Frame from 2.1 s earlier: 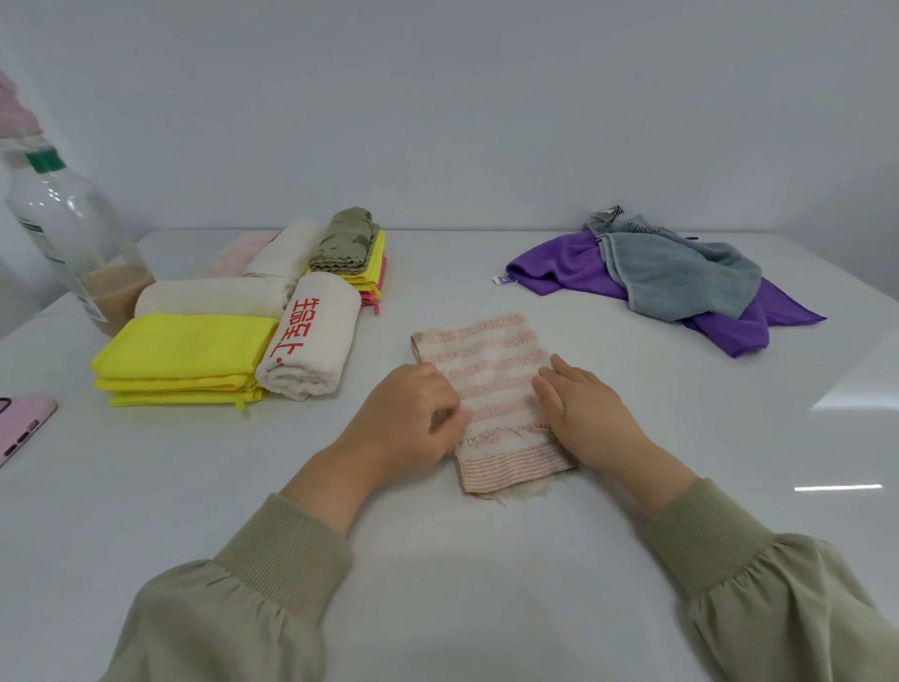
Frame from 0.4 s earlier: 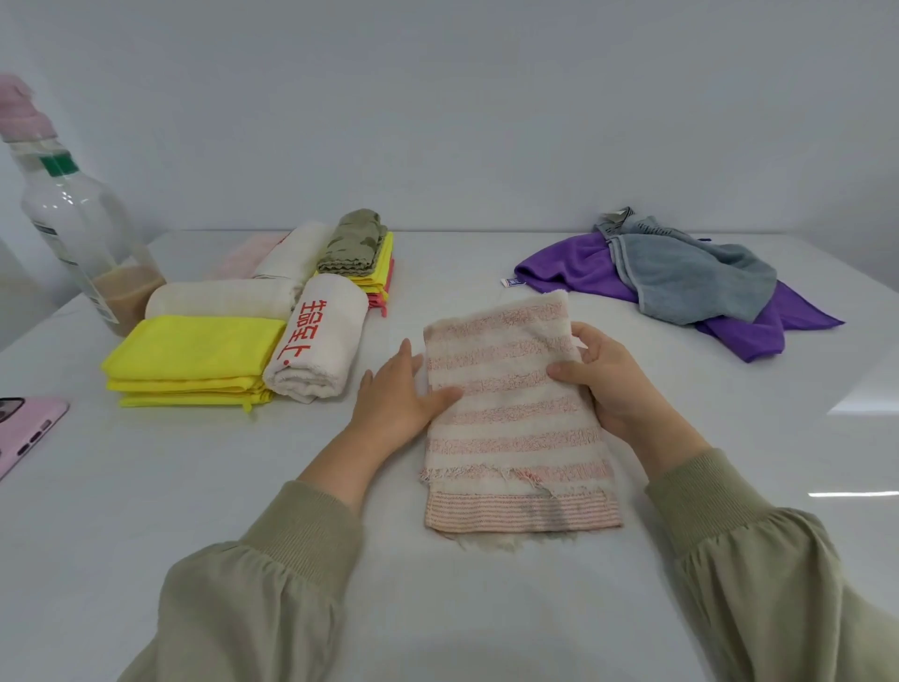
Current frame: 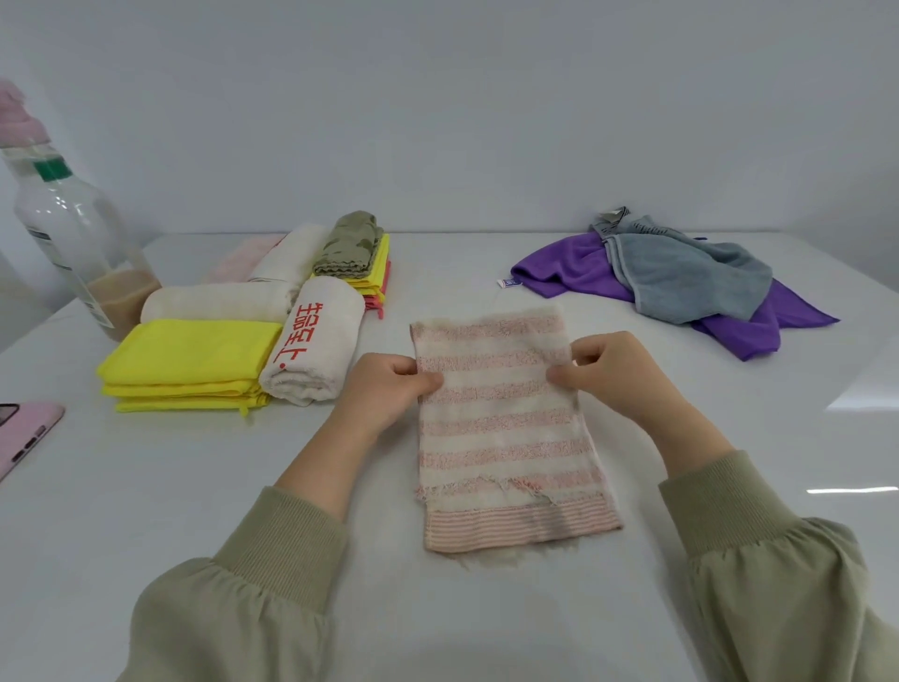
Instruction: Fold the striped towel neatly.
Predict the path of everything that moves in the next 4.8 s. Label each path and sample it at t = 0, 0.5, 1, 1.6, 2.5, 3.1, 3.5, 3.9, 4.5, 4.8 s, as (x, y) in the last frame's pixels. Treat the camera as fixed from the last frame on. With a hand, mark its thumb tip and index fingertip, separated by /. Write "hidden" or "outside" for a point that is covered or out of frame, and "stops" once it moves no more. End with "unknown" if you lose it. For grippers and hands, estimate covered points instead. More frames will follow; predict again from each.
pink and white striped towel: (508, 427) (497, 377) (502, 391) (508, 403) (501, 410) (474, 406) (479, 408) (479, 414) (477, 400) (372, 338)
left hand: (441, 373)/(441, 375) (415, 349)/(436, 350) (445, 391)/(442, 357) (489, 364)/(481, 356) (493, 426)/(499, 370) (461, 401)/(448, 353) (432, 394)/(413, 351) (446, 419)/(404, 342) (427, 373)/(430, 367) (310, 329)/(304, 310)
right hand: (546, 373)/(548, 374) (563, 355)/(537, 347) (554, 372)/(551, 346) (550, 391)/(527, 365) (561, 361)/(532, 352) (494, 390)/(497, 347) (533, 385)/(535, 347) (522, 402)/(530, 370) (525, 364)/(513, 363) (430, 318)/(414, 336)

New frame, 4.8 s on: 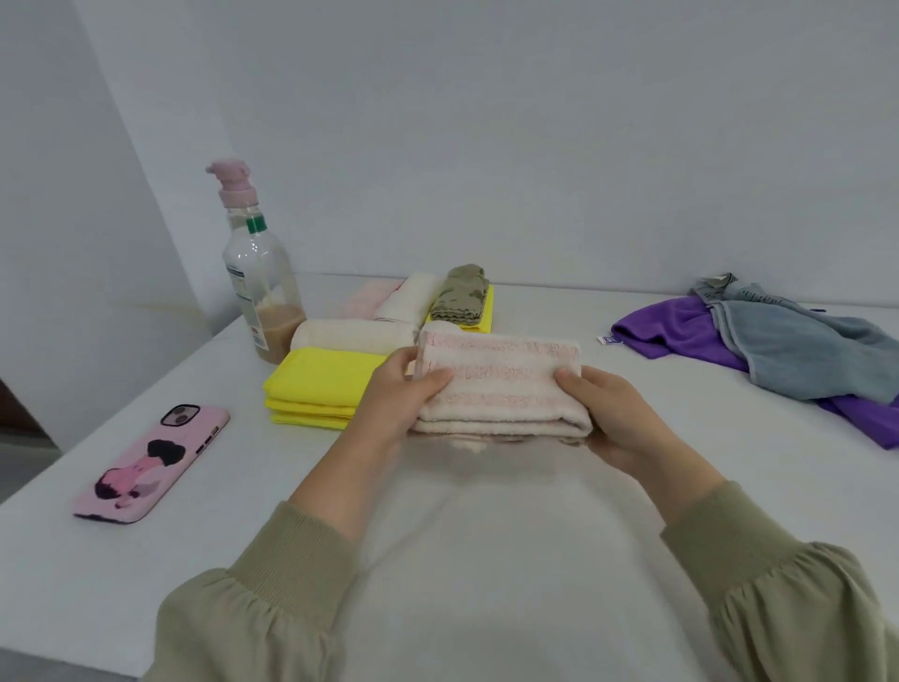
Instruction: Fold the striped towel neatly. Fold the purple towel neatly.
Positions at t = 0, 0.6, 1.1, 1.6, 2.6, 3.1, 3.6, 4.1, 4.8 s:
pink and white striped towel: (500, 384) (346, 364) (358, 383) (323, 374) stops
purple towel with white tag: (678, 329) (678, 329) (678, 329) (678, 329) (680, 334) (662, 393) (599, 454) (592, 342) (595, 399)
gray-blue towel: (804, 346) (804, 346) (804, 346) (804, 346) (804, 346) (804, 346) (785, 393) (740, 341) (795, 371)
plain purple towel: (868, 416) (868, 416) (868, 416) (868, 416) (868, 416) outside outside stops
left hand: (448, 370)/(442, 353) (294, 344)/(284, 324) (345, 361)/(348, 341) (522, 359)/(531, 332) (574, 389)/(566, 362) (571, 372)/(574, 362) (618, 399)/(583, 370) (538, 293)/(550, 275) (633, 387)/(620, 354)
right hand: (557, 371)/(540, 386) (400, 350)/(402, 334) (365, 365)/(375, 358) (583, 375)/(587, 358) (635, 362)/(630, 360) (652, 400)/(697, 392) (650, 385)/(678, 349) (804, 332)/(788, 329) (662, 388)/(655, 366)

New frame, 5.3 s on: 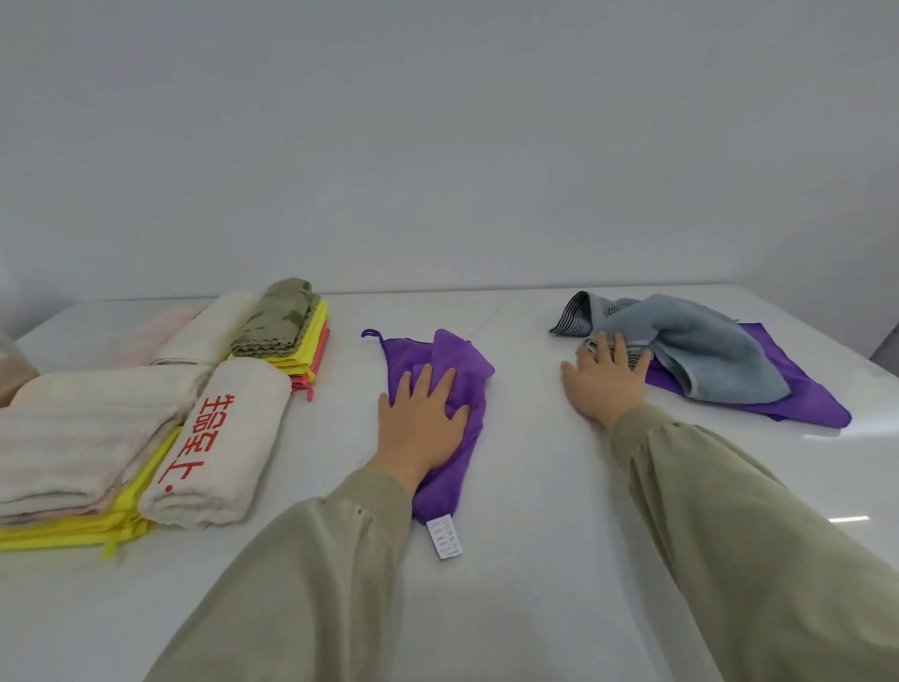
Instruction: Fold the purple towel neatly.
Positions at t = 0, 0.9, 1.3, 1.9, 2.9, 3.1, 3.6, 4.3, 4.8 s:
purple towel with white tag: (438, 408) (460, 481) (430, 466) (432, 469) (469, 517) (473, 557) (446, 482) (446, 444) (445, 477)
left hand: (465, 399)/(448, 363) (335, 449)/(351, 414) (381, 478)/(381, 424) (346, 465)/(363, 461) (381, 445)/(393, 421) (417, 445)/(407, 420) (398, 423)/(376, 380) (397, 436)/(386, 401) (429, 607)/(438, 525)
right hand: (571, 362)/(587, 342) (513, 454)/(483, 439) (434, 474)/(459, 445) (478, 440)/(480, 441) (484, 506)/(513, 527) (494, 463)/(507, 454) (464, 433)/(479, 368) (445, 494)/(470, 449) (501, 544)/(493, 499)

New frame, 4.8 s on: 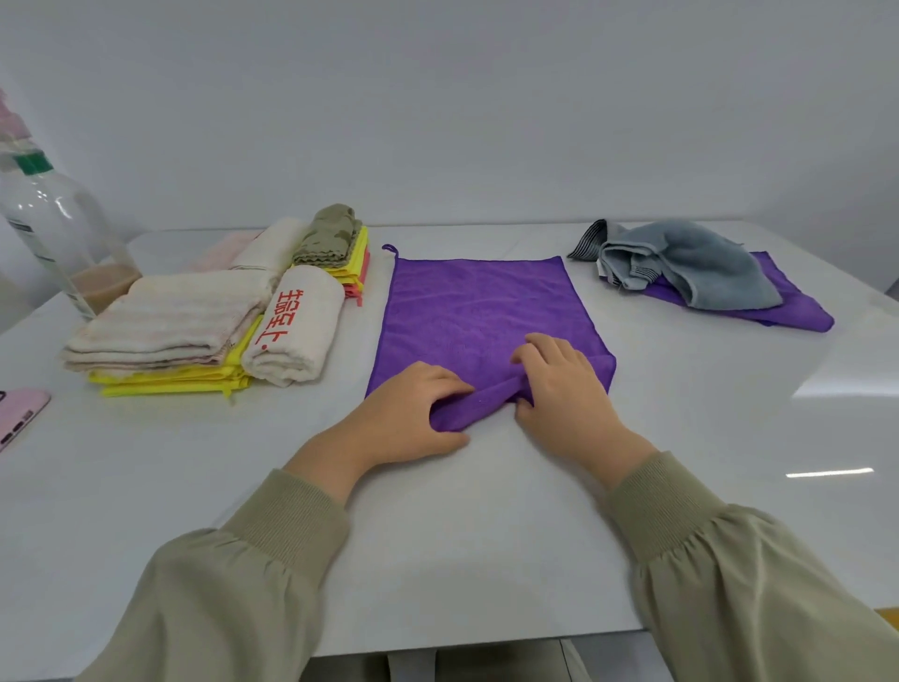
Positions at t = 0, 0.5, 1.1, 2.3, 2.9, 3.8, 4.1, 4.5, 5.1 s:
purple towel with white tag: (485, 330) (489, 331) (490, 305) (497, 387) (489, 401) (501, 411) (484, 351) (478, 308) (481, 341)
left hand: (470, 434)/(474, 386) (428, 397)/(436, 385) (406, 239)/(397, 274) (444, 327)/(442, 294) (413, 334)/(399, 352) (384, 285)/(376, 284) (375, 234)/(383, 233) (368, 217)/(382, 223) (385, 353)/(366, 318)
right hand: (524, 403)/(518, 369) (573, 389)/(558, 378) (592, 208)/(608, 239) (532, 294)/(550, 270) (507, 361)/(512, 329) (564, 278)/(565, 283) (557, 225)/(549, 233) (576, 211)/(563, 211) (594, 347)/(582, 337)

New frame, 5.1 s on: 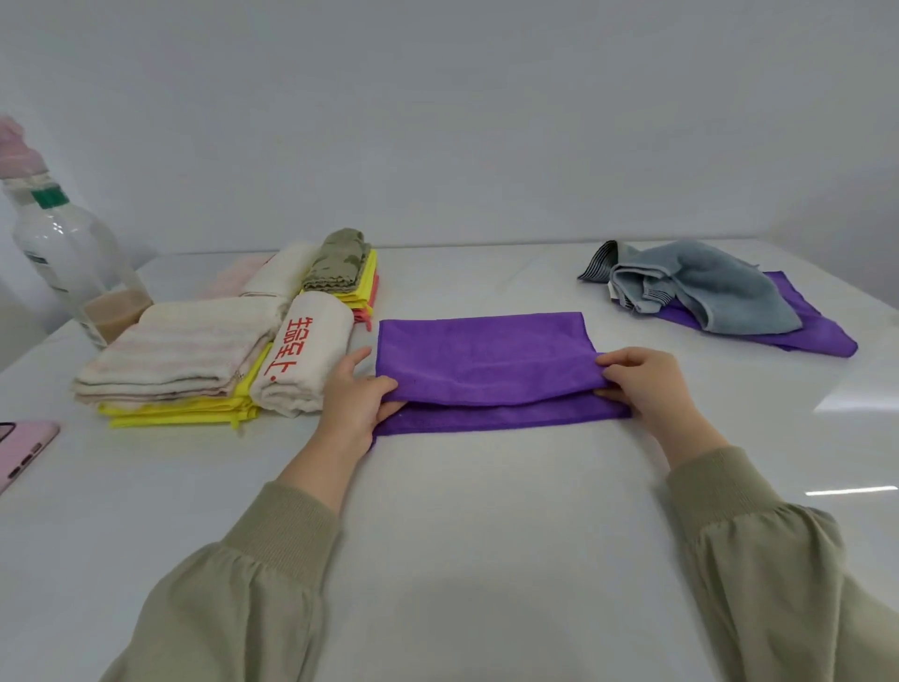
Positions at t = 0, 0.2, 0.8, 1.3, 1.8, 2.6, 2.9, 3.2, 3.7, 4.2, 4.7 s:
purple towel with white tag: (492, 368) (495, 369) (494, 376) (493, 373) (493, 379) (500, 439) (495, 443) (496, 444) (499, 436) (498, 437) (502, 451)
left hand: (394, 382)/(375, 346) (387, 378)/(401, 358) (393, 396)/(399, 395) (452, 418)/(453, 420) (463, 411)/(444, 419) (452, 401)/(426, 411) (466, 362)/(459, 335) (453, 370)/(435, 341) (489, 413)/(470, 363) (442, 391)/(426, 357) (429, 332)/(416, 335)
right hand: (608, 375)/(595, 364) (624, 376)/(599, 368) (618, 398)/(604, 403) (520, 423)/(517, 422) (550, 401)/(565, 392) (530, 403)/(519, 368) (484, 371)/(484, 342) (511, 364)/(522, 338) (507, 398)/(517, 365) (539, 391)/(545, 369) (549, 347)/(556, 339)

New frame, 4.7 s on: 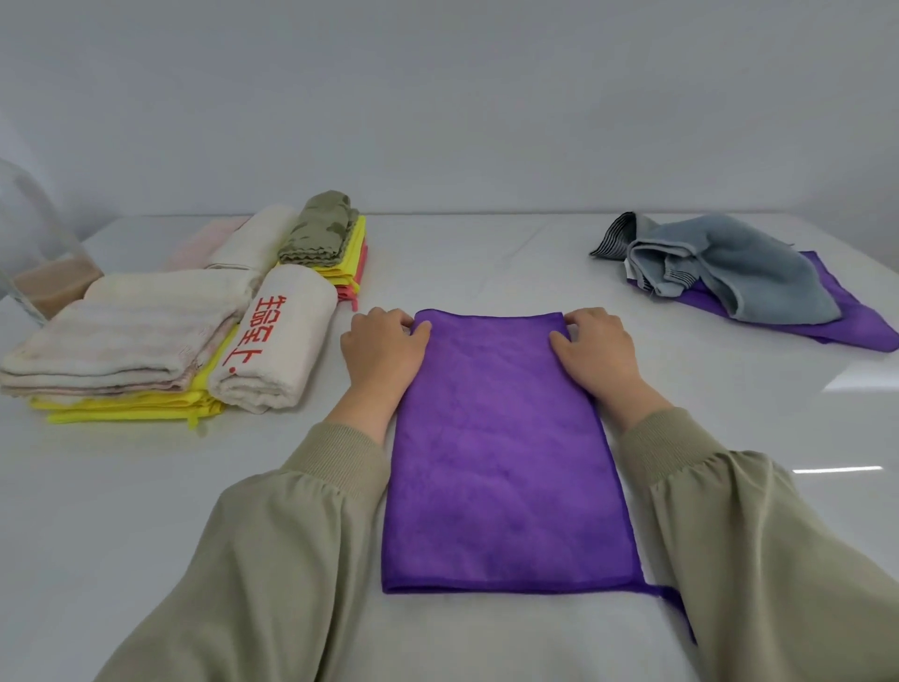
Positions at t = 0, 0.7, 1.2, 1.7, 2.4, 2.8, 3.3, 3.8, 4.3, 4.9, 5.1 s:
purple towel with white tag: (501, 447) (502, 448) (497, 341) (502, 364) (499, 373) (497, 372) (501, 377) (499, 412) (494, 424) (509, 440) (502, 435)
left hand: (422, 314)/(408, 317) (427, 317)/(422, 305) (411, 259)/(428, 257) (423, 352)/(431, 334) (436, 401)/(433, 396) (456, 421)/(452, 417) (448, 415)/(444, 420) (451, 348)/(456, 341) (384, 363)/(400, 332) (415, 382)/(429, 363) (389, 370)/(410, 368)
right hand: (557, 333)/(565, 324) (552, 331)/(549, 311) (572, 265)/(559, 254) (588, 344)/(581, 327) (577, 395)/(569, 388) (549, 416)/(540, 404) (578, 415)/(554, 420) (539, 367)/(523, 347) (508, 412)/(496, 365) (514, 422)/(489, 376) (515, 421)/(493, 372)

